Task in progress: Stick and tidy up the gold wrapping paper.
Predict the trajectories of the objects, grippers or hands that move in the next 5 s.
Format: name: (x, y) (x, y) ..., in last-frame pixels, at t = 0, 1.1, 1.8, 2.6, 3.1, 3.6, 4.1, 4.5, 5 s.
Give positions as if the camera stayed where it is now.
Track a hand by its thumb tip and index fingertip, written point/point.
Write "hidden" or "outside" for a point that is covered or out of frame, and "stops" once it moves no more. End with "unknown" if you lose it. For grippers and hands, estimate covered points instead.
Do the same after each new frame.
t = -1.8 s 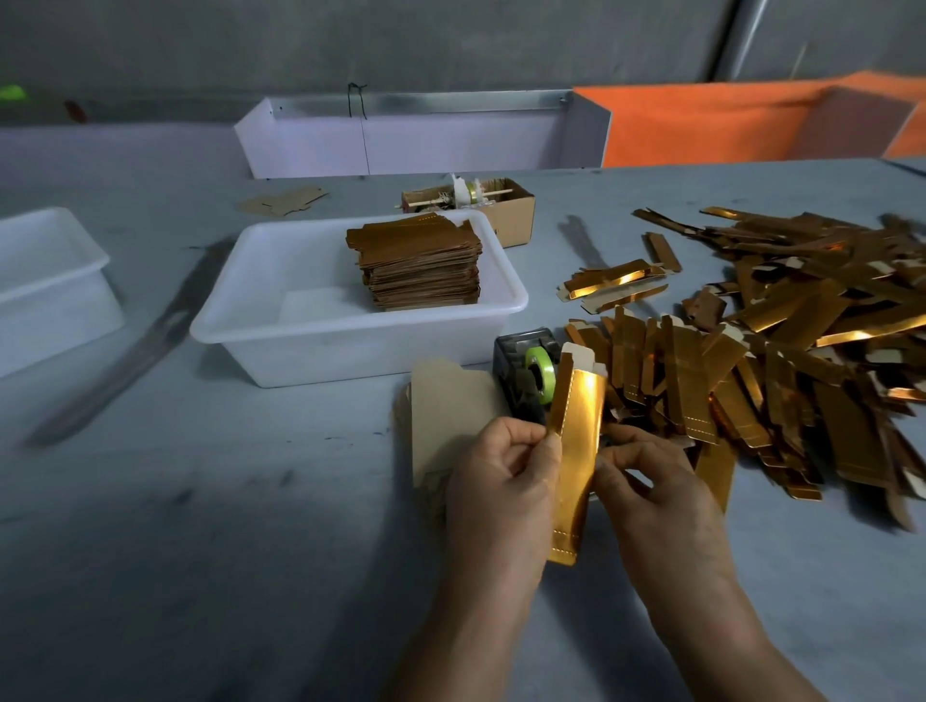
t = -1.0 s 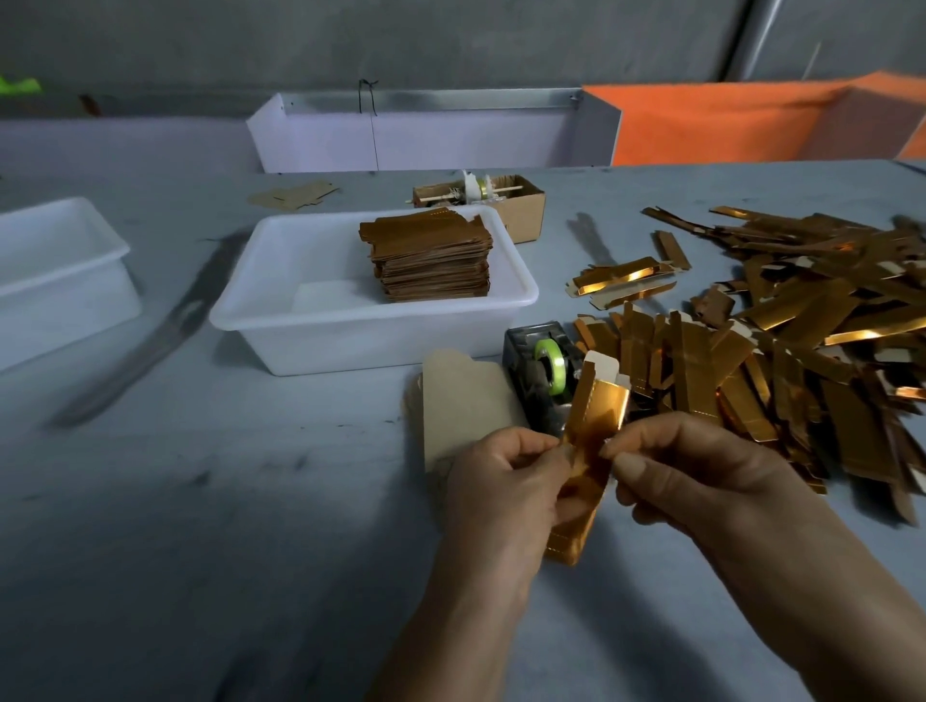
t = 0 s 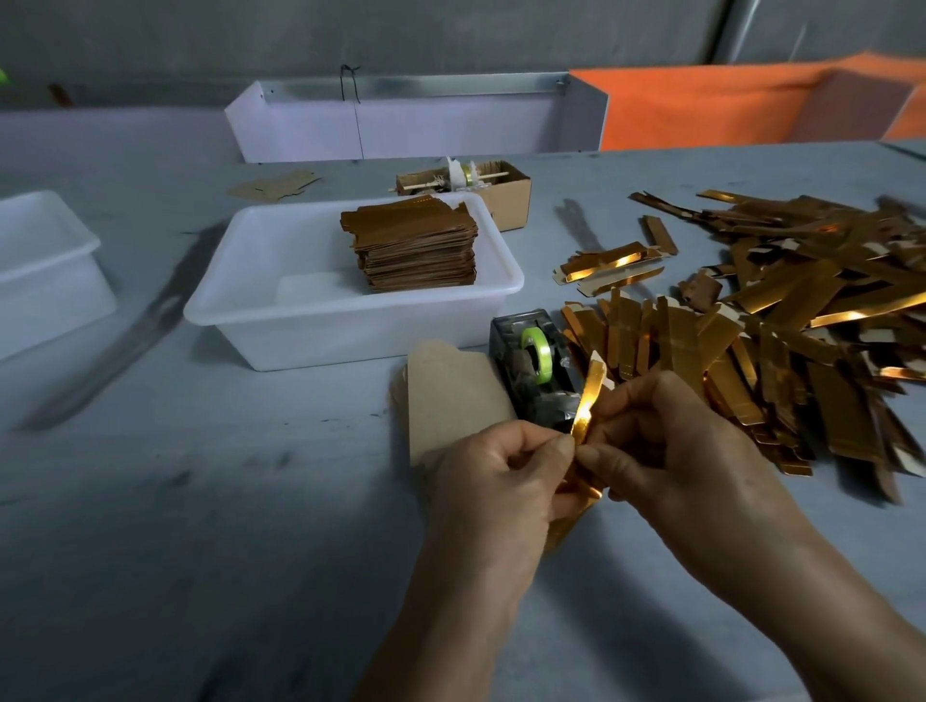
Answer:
gold foil carton blank: (580, 446) (587, 429) (586, 461) (688, 364) hidden hidden hidden hidden hidden
gold foil carton blank: (454, 401) (454, 401) (454, 401) (462, 409) (429, 379) (449, 391) (526, 402) (531, 437) (539, 442)
left hand: (571, 434)/(591, 445) (547, 444)/(571, 452) (585, 522)/(585, 494) (456, 426)/(420, 441) (398, 410)/(412, 425) (425, 427)/(440, 455) (545, 422)/(530, 397) (561, 445)/(526, 406) (559, 443)/(541, 414)
right hand: (574, 448)/(598, 411) (575, 462)/(555, 445) (580, 491)/(573, 488) (744, 328)/(796, 305) (625, 452)/(615, 435) (561, 445)/(538, 413) (578, 455)/(549, 442) (578, 474)/(545, 468) (554, 474)/(578, 459)

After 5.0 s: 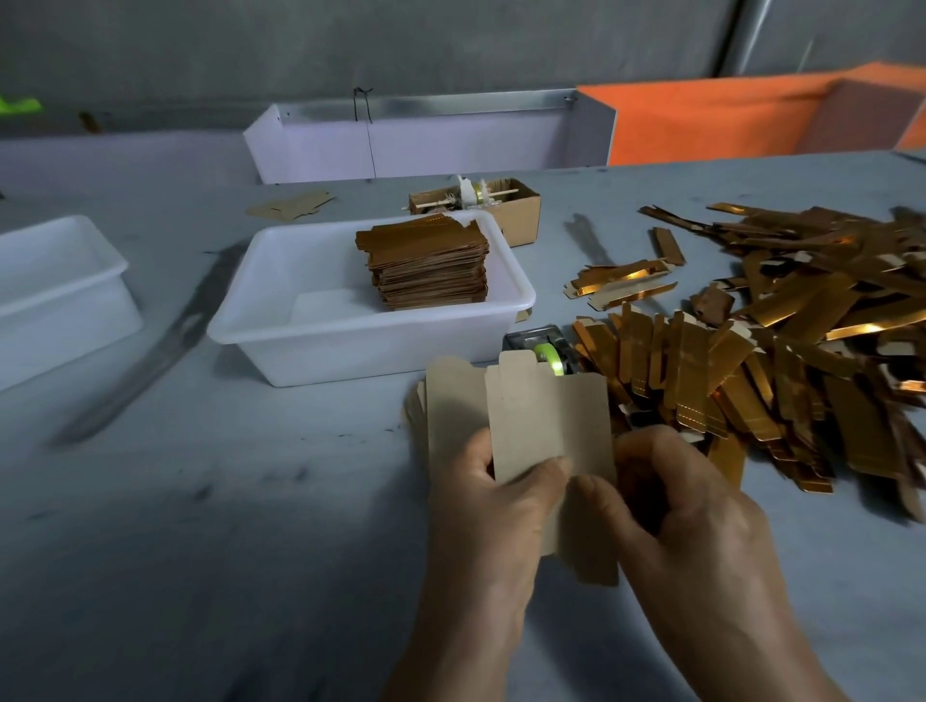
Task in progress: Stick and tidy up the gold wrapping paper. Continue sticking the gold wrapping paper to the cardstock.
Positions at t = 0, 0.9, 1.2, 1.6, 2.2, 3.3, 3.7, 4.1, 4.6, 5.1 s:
gold foil carton blank: (553, 460) (594, 504) (601, 515) (601, 473) (610, 508) (523, 442) (561, 460) (576, 465) (571, 466) (594, 452)
left hand: (572, 459)/(553, 431) (580, 454)/(609, 471) (585, 468)/(581, 469) (587, 494)/(589, 472) (583, 510)/(578, 486) (503, 440)/(507, 434) (544, 441)/(551, 443) (555, 442)/(563, 444) (552, 440)/(563, 446) (574, 426)/(582, 429)
right hand: (568, 491)/(592, 476) (607, 462)/(592, 420) (591, 457)/(565, 434) (589, 447)/(558, 439) (600, 461)/(580, 475) (568, 401)/(582, 421) (577, 415)/(570, 431) (592, 420)/(573, 432) (598, 427)/(599, 449) (597, 447)/(589, 465)

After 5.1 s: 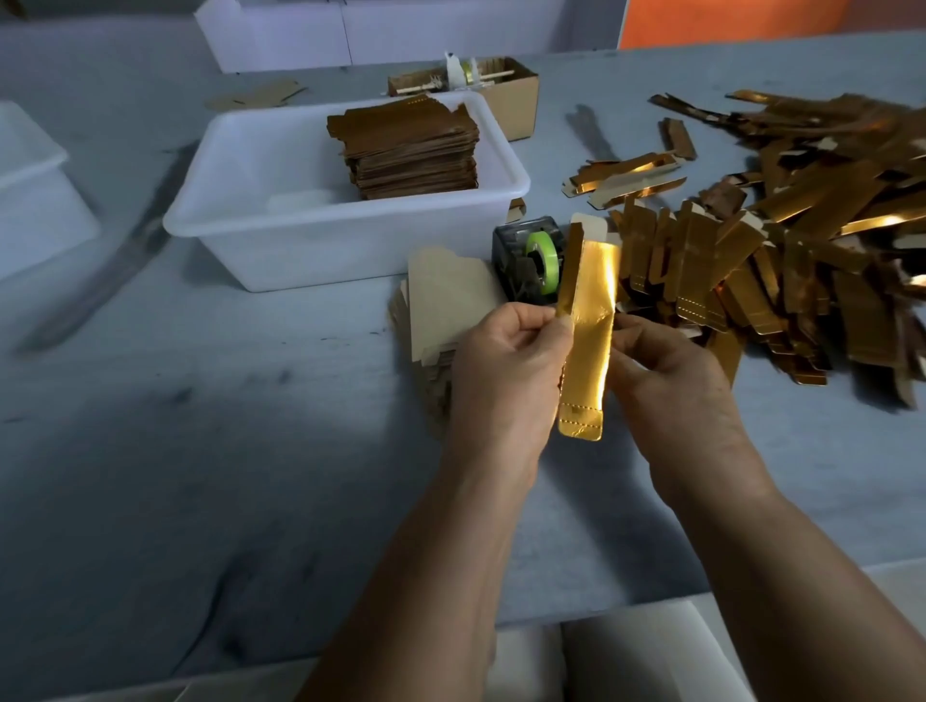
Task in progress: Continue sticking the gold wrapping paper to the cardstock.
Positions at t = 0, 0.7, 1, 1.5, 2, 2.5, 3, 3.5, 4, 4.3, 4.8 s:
gold foil carton blank: (587, 329) (602, 332) (598, 337) (602, 341) (603, 315) (584, 317) (596, 348) (611, 345) (757, 254) stops
gold foil carton blank: (449, 298) (449, 298) (449, 298) (449, 298) (449, 298) (449, 298) (449, 298) (449, 298) (469, 312) (462, 312) (460, 223)
left hand: (567, 315)/(575, 318) (584, 328)/(590, 329) (581, 346)/(598, 333) (592, 329)/(610, 344) (575, 328)/(603, 328) (554, 323)/(574, 325) (563, 353)/(548, 331) (577, 348)/(602, 360) (454, 317)/(411, 316) (436, 329)/(421, 326) (442, 288)/(438, 295)
right hand: (590, 339)/(581, 357) (662, 313)/(629, 315) (605, 334)/(573, 323) (586, 333)/(611, 293) (584, 325)/(626, 289) (605, 330)/(586, 308) (586, 359)/(571, 331) (614, 354)/(600, 339) (748, 217)/(791, 181) (656, 304)/(658, 273) (602, 263)/(592, 217)

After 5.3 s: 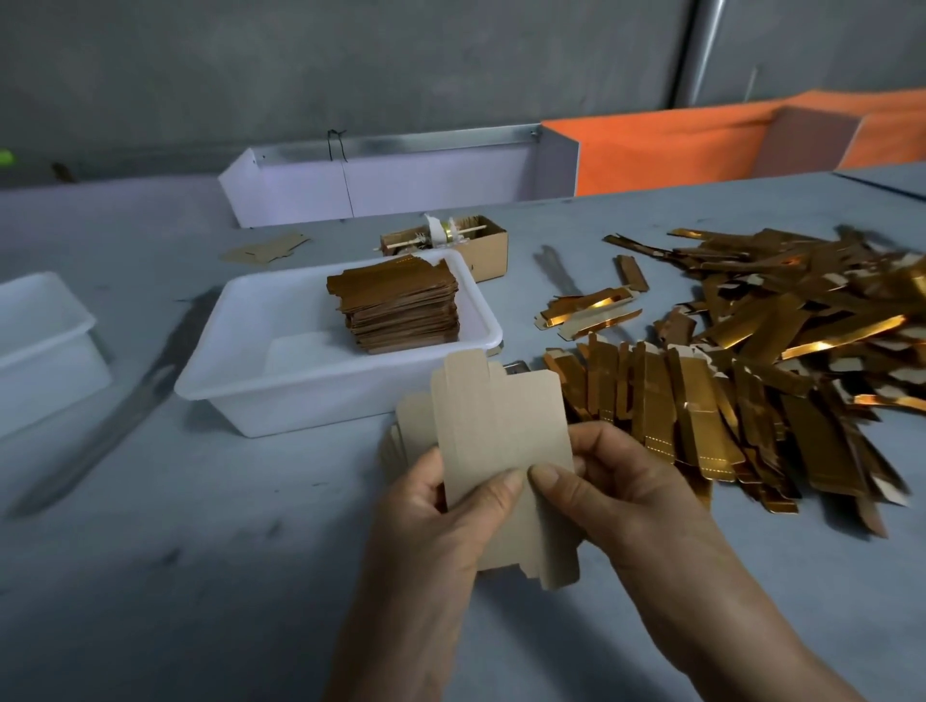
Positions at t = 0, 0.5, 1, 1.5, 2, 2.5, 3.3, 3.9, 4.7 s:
gold foil carton blank: (506, 463) (498, 471) (511, 490) (516, 501) (507, 506) (549, 561) (558, 498) (555, 555) (492, 510)
left hand: (522, 482)/(513, 440) (517, 476)/(512, 437) (530, 479)/(523, 456) (542, 488)/(524, 472) (540, 477)/(563, 499) (550, 520)/(547, 508) (515, 569)/(504, 533) (535, 529)/(542, 536) (474, 497)/(491, 504)
right hand: (541, 470)/(530, 450) (548, 471)/(526, 466) (574, 491)/(546, 481) (552, 511)/(558, 484) (536, 512)/(517, 479) (538, 493)/(520, 471) (553, 490)/(530, 467) (554, 495)/(540, 497) (564, 436)/(566, 449)

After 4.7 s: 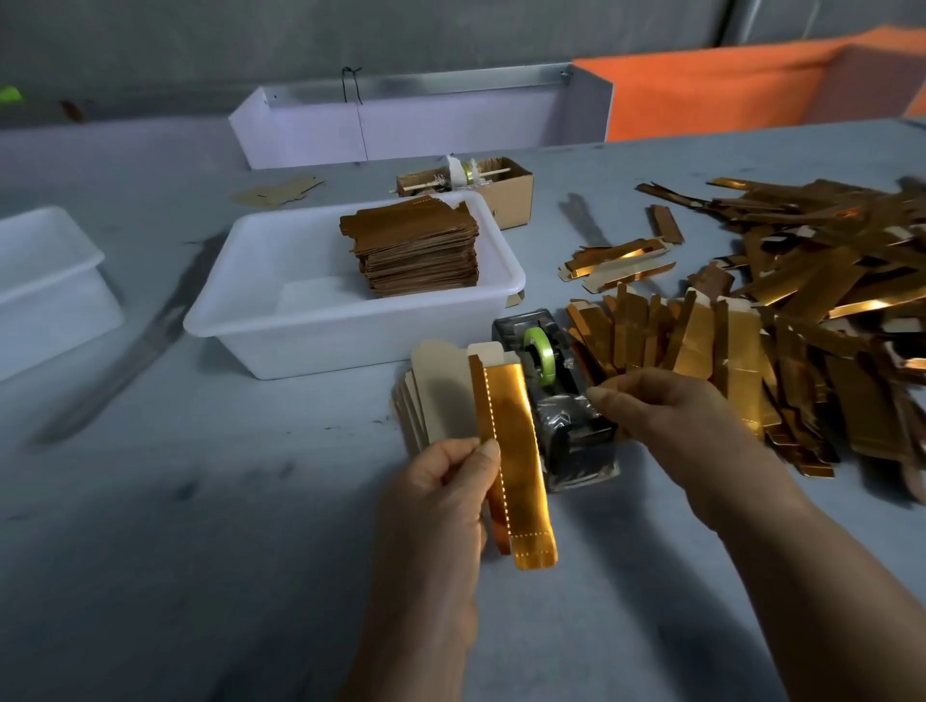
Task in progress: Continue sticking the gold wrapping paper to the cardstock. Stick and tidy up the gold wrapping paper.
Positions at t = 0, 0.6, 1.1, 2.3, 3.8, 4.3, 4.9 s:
gold foil carton blank: (512, 454) (515, 443) (558, 426) (581, 423) (589, 407) (565, 410) (580, 438)
left hand: (491, 444)/(508, 452) (498, 430)/(509, 430) (537, 413)/(551, 418) (560, 401)/(570, 408) (565, 424)/(596, 438) (545, 422)/(568, 430) (547, 437)/(514, 420)
right hand: (589, 386)/(590, 400) (569, 406)/(570, 422) (586, 397)/(576, 415) (645, 447)/(645, 457) (565, 425)/(599, 380) (595, 461)/(609, 420) (580, 470)/(583, 450)

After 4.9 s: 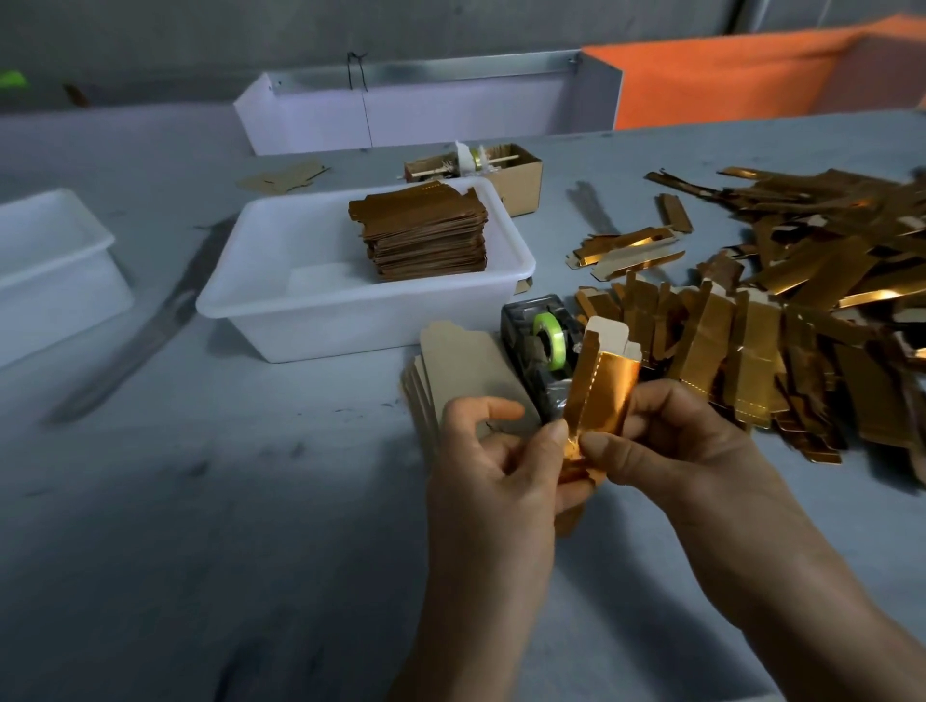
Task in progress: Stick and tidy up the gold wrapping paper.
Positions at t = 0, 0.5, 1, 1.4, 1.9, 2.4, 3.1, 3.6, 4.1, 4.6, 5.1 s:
gold foil carton blank: (595, 415) (594, 414) (669, 327) stops
gold foil carton blank: (469, 369) (469, 369) (479, 393) (482, 394) (464, 350) (525, 410) (527, 421) (565, 485) (571, 458) (598, 401) (592, 470)
left hand: (559, 417)/(527, 400) (565, 412)/(584, 436) (467, 404)/(434, 412) (457, 368)/(439, 417) (427, 362)/(429, 385) (570, 418)/(530, 387) (548, 426)/(566, 425) (576, 455)/(598, 458) (549, 435)/(555, 439) (567, 547)/(552, 493) (571, 462)/(570, 465)
right hand: (594, 447)/(596, 430) (609, 422)/(588, 406) (686, 336)/(725, 280) (626, 394)/(617, 362) (627, 387)/(616, 356) (590, 440)/(566, 418) (548, 461)/(546, 411) (584, 437)/(555, 413) (568, 409)/(557, 387) (570, 411)/(557, 390) (600, 380)/(587, 400)

